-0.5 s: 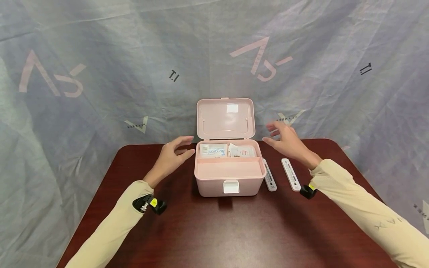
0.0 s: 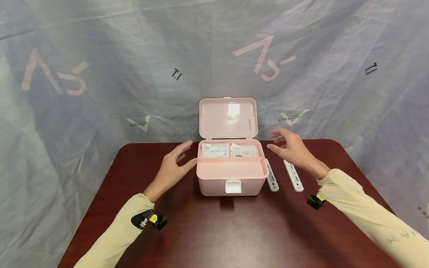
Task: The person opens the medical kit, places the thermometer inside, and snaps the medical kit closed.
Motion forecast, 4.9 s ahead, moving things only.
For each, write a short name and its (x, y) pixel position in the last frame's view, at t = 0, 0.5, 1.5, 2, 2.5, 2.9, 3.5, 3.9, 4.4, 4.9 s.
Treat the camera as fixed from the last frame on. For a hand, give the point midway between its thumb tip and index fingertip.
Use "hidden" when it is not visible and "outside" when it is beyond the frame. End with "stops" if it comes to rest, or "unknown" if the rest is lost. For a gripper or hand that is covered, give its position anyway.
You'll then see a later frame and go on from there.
left hand: (195, 151) (195, 157) (200, 166) (206, 168) stops
right hand: (270, 139) (273, 148) (275, 159) (276, 167) (275, 172) (276, 176) (275, 182) (273, 183) (274, 184) (280, 183)

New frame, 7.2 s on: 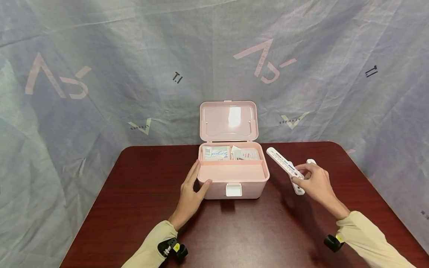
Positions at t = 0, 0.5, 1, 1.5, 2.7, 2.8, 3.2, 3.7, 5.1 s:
thermometer in white plastic case: (285, 164) (284, 161) (281, 160) (276, 158) (266, 158) (266, 158) (263, 159) (259, 159) (250, 162)
right hand: (295, 174) (295, 172) (292, 170) (288, 167) (280, 166) (279, 166) (276, 166) (274, 165) (264, 166)

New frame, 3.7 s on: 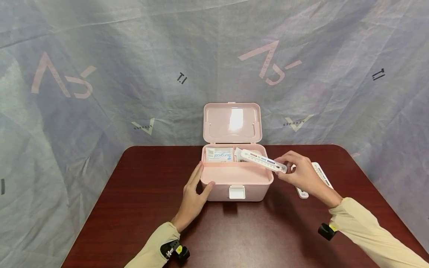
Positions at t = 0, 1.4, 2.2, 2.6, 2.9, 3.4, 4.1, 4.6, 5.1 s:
thermometer in white plastic case: (263, 162) (254, 164) (249, 166) (246, 167) (245, 168) (242, 167) (239, 167) stops
right hand: (278, 168) (268, 169) (263, 169) (261, 169) (260, 169) (257, 168) (254, 168) stops

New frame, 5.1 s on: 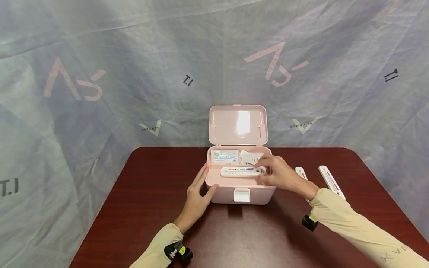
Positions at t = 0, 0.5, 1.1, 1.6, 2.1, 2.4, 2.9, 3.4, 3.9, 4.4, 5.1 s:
right hand: (258, 173) (256, 174) (254, 176) (256, 177) (258, 176) (256, 176) (256, 176) (259, 171) (265, 166) (271, 163) (280, 164)

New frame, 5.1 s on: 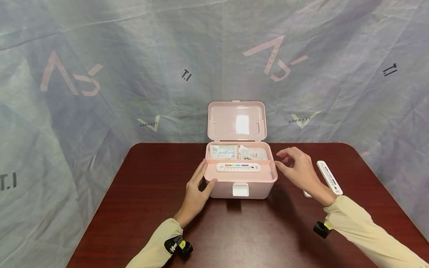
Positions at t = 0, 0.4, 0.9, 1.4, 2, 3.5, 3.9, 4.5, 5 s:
right hand: (278, 159) (284, 161) (287, 163) (289, 166) (293, 168) (300, 172) (300, 173) (302, 174) (304, 176)

